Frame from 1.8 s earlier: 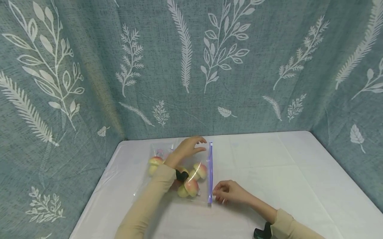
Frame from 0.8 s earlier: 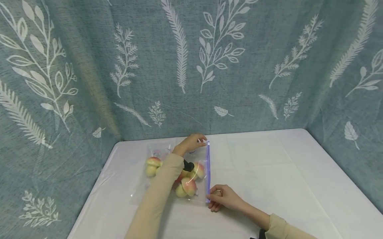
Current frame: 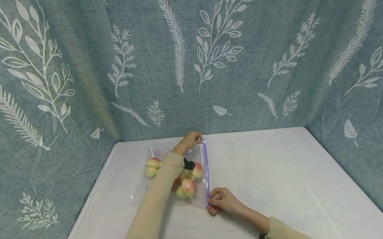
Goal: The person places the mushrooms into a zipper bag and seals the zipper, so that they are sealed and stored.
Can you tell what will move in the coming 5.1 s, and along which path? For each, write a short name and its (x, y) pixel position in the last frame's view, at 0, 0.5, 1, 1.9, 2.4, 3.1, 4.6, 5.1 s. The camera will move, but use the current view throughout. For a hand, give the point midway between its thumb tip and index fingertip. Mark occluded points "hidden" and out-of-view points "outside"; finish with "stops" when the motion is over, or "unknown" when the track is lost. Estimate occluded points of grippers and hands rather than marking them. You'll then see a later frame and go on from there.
right hand: (199, 198) (203, 197) (204, 194) (203, 172) (202, 163) (202, 153) (200, 141) (199, 141)

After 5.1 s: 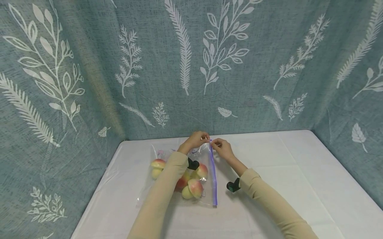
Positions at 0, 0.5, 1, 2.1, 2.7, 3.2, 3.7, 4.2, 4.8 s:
right hand: (204, 142) (203, 143) (203, 148) (204, 151) (204, 153) (204, 156) (204, 158) (204, 161) (204, 164)

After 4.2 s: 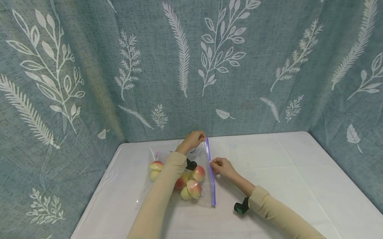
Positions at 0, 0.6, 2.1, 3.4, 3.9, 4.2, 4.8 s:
right hand: (202, 162) (202, 165) (203, 173) (204, 183) (204, 185) (205, 187) (206, 191)

